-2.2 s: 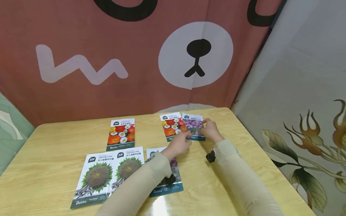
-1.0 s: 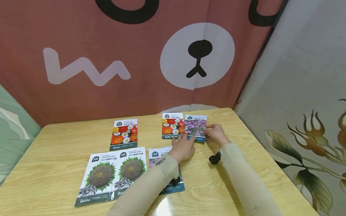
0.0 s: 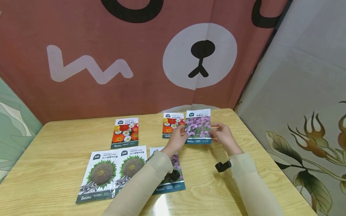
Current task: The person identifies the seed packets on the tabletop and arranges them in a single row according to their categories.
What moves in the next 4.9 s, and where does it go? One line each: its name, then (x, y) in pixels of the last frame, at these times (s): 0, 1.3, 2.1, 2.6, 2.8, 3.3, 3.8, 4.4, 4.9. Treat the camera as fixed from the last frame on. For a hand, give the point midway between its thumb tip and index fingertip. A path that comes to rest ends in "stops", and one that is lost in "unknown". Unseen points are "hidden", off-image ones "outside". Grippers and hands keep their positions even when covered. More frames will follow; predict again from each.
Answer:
purple flower seed packet: (198, 127) (195, 145) (197, 160) (196, 164) stops
left hand: (188, 129) (184, 143) (186, 159) (186, 163) stops
right hand: (212, 128) (208, 144) (208, 155) (208, 159) stops

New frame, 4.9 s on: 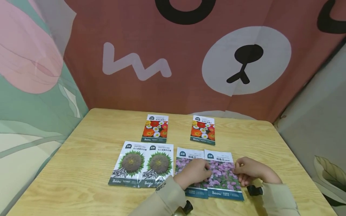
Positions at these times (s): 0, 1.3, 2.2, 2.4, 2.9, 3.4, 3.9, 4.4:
red and white poppy seed packet: (156, 128) (156, 128) (156, 128) (156, 128) (155, 129) (159, 127) (160, 125) (170, 128)
left hand: (213, 172) (161, 129) (145, 129) (146, 130) (145, 130) (148, 130) (149, 130) (157, 129)
right hand: (236, 173) (197, 135) (173, 129) (171, 128) (170, 128) (171, 130) (173, 130) (182, 133)

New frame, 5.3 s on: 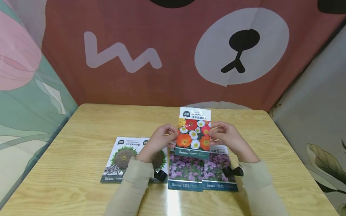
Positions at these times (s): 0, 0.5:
red and white poppy seed packet: (194, 133) (208, 140)
left hand: (179, 134) (194, 141)
right hand: (210, 131) (226, 138)

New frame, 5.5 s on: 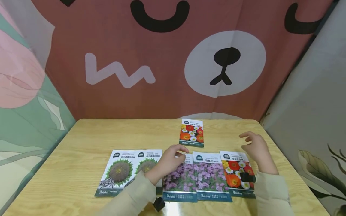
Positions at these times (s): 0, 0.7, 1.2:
left hand: (189, 155) (178, 140) unknown
right hand: (242, 143) (218, 133) unknown

